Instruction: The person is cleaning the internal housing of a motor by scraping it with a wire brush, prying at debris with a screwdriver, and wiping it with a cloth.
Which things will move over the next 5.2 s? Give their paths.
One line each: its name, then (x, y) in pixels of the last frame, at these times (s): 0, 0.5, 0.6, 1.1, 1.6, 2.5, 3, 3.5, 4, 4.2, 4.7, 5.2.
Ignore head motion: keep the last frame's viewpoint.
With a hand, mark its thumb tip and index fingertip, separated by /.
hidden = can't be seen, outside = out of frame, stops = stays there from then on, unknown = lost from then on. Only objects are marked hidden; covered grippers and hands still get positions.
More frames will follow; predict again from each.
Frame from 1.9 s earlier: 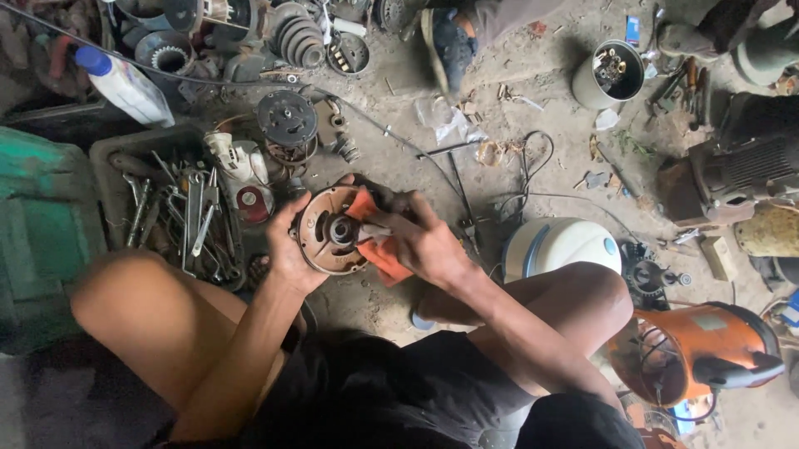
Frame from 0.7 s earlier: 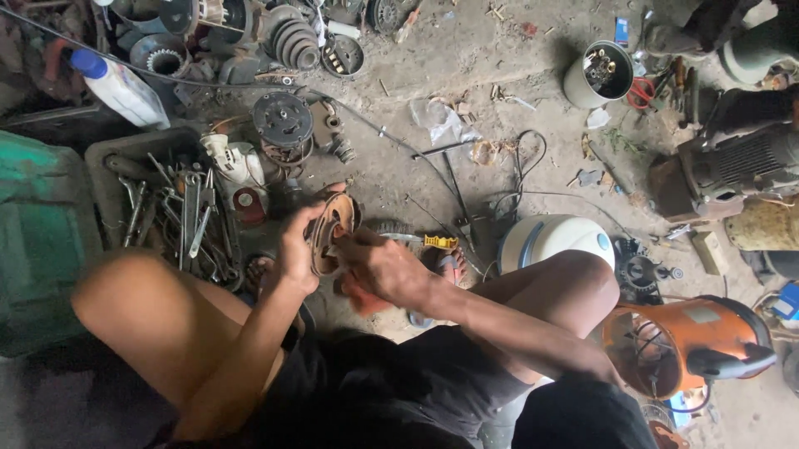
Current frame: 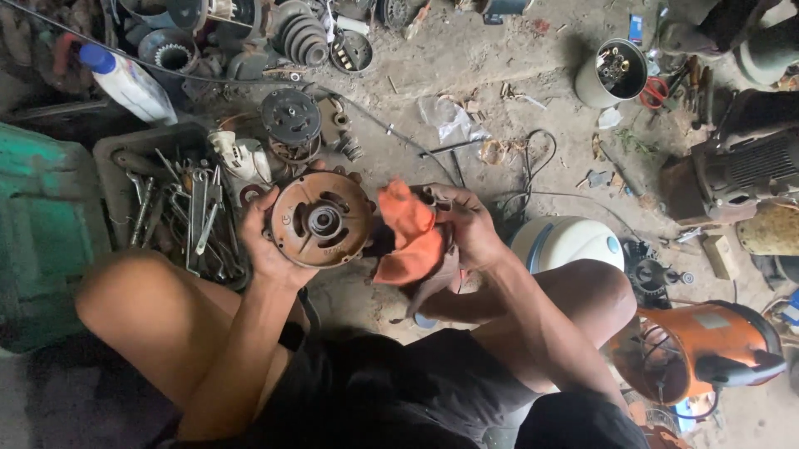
round rusty motor end cover: (322, 221) (340, 225) (342, 226) (350, 230) (352, 231) (345, 237) (364, 250) (366, 255) (363, 251) (361, 240) (361, 238) (365, 246)
orange and brown cloth: (413, 241) (371, 246) (379, 237) (377, 246) (381, 243) (420, 240) (395, 266) (407, 269) (394, 266) (386, 256) (382, 246) (400, 261)
left hand: (272, 189)/(321, 167) (306, 213)/(335, 182) (302, 212)/(330, 189) (323, 234)/(330, 192) (319, 220)/(347, 185) (308, 199)/(354, 181) (340, 208)/(377, 211) (351, 207)/(383, 214) (340, 213)/(376, 208) (332, 217)/(366, 195) (339, 244)/(353, 196) (342, 210)/(368, 211)
right hand: (434, 217)/(422, 198) (386, 255)/(356, 233) (373, 263)/(348, 232) (364, 272)/(352, 229) (369, 272)/(356, 241) (436, 233)/(408, 226) (390, 263)/(380, 241) (394, 262)/(390, 249) (369, 255)/(377, 243) (366, 240)/(384, 241) (368, 234)/(392, 241) (371, 255)/(391, 249)

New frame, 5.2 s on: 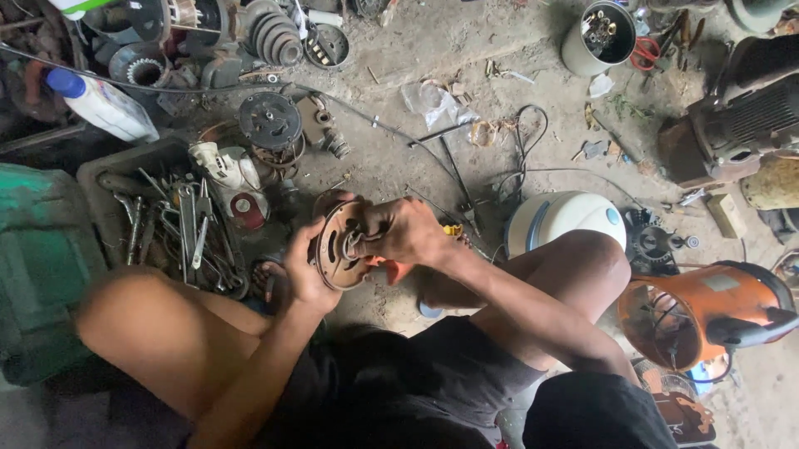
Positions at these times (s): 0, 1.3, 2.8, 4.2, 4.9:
round rusty motor end cover: (346, 244) (313, 232) (299, 228) (313, 209) (308, 202)
orange and brown cloth: (387, 256) (395, 231) (420, 217) (421, 255) (421, 255)
wire brush with yellow handle: (449, 231) (449, 231) (449, 231) (406, 243) (392, 248)
left hand: (318, 210)/(346, 208) (268, 205)/(308, 181) (270, 204)/(295, 171) (292, 187)/(294, 194) (278, 187)/(294, 181)
right hand: (356, 252)/(377, 244) (398, 192)/(399, 195) (454, 192)/(455, 179) (424, 231)/(428, 224) (416, 248)/(424, 243)

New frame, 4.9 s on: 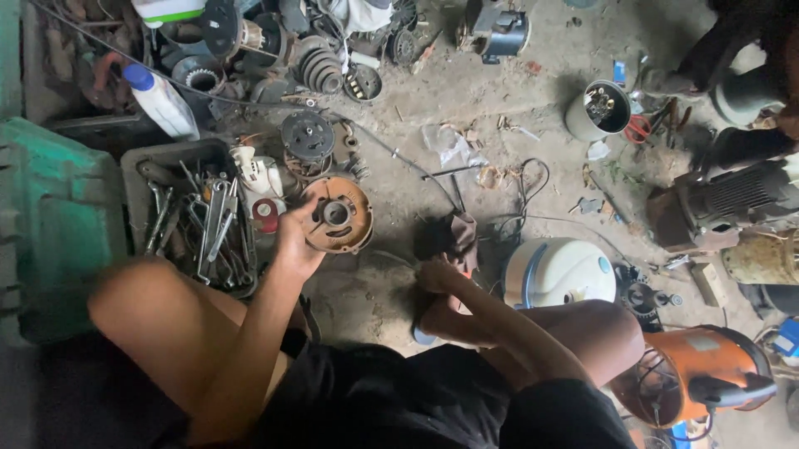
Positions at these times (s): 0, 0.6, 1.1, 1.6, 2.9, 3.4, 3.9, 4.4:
round rusty motor end cover: (336, 215) (340, 219) (345, 218) (332, 216) (341, 227) (345, 235) (298, 214) (308, 215)
wire brush with yellow handle: (409, 262) (456, 238) (369, 196) (363, 205) (355, 206) (351, 208) (362, 216) (392, 189)
left hand: (313, 198)/(325, 195) (328, 204)/(327, 202) (334, 207)/(332, 203) (317, 199)/(301, 203) (335, 206)/(324, 216) (342, 224)/(331, 223) (283, 204)/(265, 192) (299, 216)/(292, 194)
right hand: (417, 279)/(425, 275) (465, 250)/(477, 251) (392, 222)/(394, 233) (377, 235)/(387, 255) (379, 240)/(389, 227) (381, 236)/(391, 226) (386, 242)/(393, 274) (423, 221)/(426, 240)

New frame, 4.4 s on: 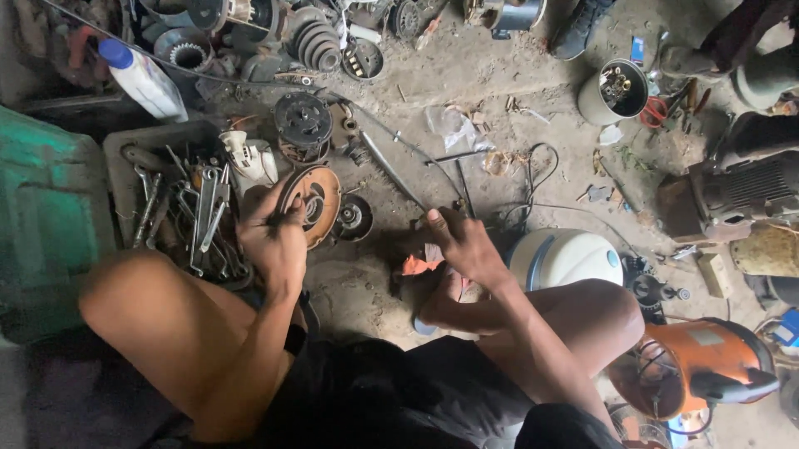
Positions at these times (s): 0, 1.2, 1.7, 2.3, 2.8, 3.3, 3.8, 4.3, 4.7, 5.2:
round rusty motor end cover: (310, 206) (297, 207) (299, 208) (300, 211) (302, 215) (307, 224) stops
wire brush with yellow handle: (402, 182) (361, 249) (364, 241) (356, 257) (361, 248) (378, 244) (370, 256) (362, 264) (384, 237) (370, 255)
left hand: (300, 207)/(292, 183) (294, 213)/(304, 180) (295, 209)/(300, 178) (295, 213)/(299, 183) (299, 214)/(307, 186) (302, 216)/(303, 187) (305, 217)/(306, 189) (303, 221)/(304, 192) (300, 220)/(301, 192) (306, 221)/(309, 194)
right hand: (432, 215)/(434, 234) (396, 271)/(400, 258) (398, 270)/(405, 255) (398, 286)/(405, 271) (397, 280)/(405, 270) (420, 272)/(420, 254) (410, 286)/(416, 275) (410, 296)/(414, 285) (420, 285)/(425, 277) (420, 290)/(424, 270)

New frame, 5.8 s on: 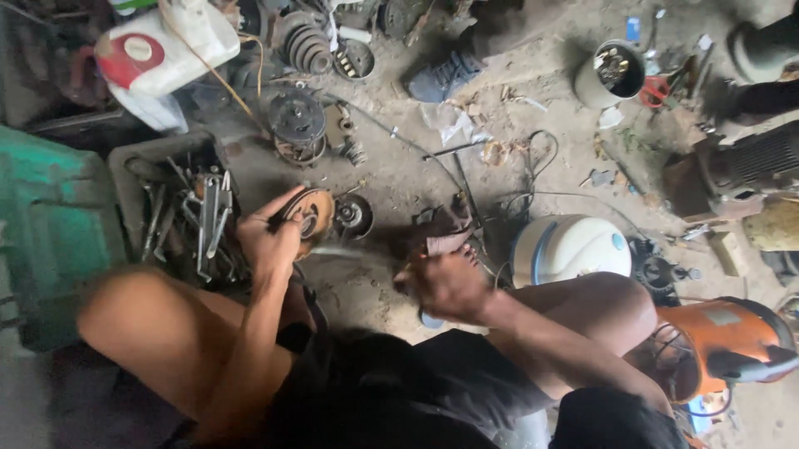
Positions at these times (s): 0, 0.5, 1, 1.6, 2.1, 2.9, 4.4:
round rusty motor end cover: (306, 221) (302, 217) (299, 212) (296, 200) (296, 210) (290, 209) (298, 192)
wire brush with yellow handle: (362, 257) (361, 258) (376, 230) (374, 224) (354, 255) (357, 245) (365, 242)
left hand: (301, 216)/(303, 189) (295, 216)/(294, 185) (294, 209)/(284, 181) (286, 207)/(268, 179) (287, 207)/(268, 178) (284, 207)/(266, 180) (290, 194)/(269, 169)
right hand: (409, 271)/(415, 267) (411, 280)/(422, 280) (412, 276)/(418, 267) (407, 263)/(416, 263) (399, 282)/(401, 280) (405, 276)/(408, 266) (404, 271)/(410, 265)

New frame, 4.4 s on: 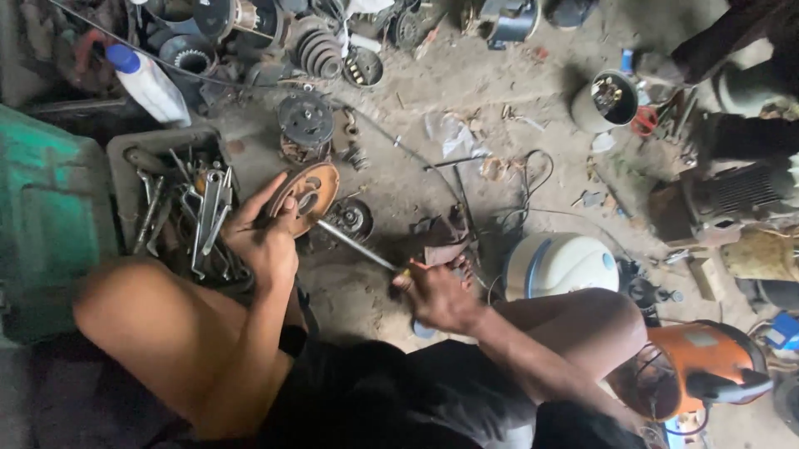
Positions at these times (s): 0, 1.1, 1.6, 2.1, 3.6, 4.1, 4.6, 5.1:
round rusty motor end cover: (305, 200) (283, 210) (294, 209) (298, 205) (291, 210) stops
wire brush with yellow handle: (366, 251) (351, 261) (364, 243) (383, 222) (364, 247) (350, 259) (356, 259) (369, 230)
left hand: (296, 200)/(277, 175) (272, 208)/(245, 185) (283, 211)/(262, 188) (288, 209)/(271, 194) (276, 211)/(254, 191) (281, 211)/(259, 189) (289, 211)/(268, 190) (287, 215)/(267, 194)
right hand: (404, 281)/(408, 275) (394, 288)/(402, 274) (399, 276)/(397, 265) (415, 260)/(426, 244) (398, 269)/(406, 269) (396, 290)/(406, 286) (396, 286)/(409, 283) (402, 268)/(405, 261)

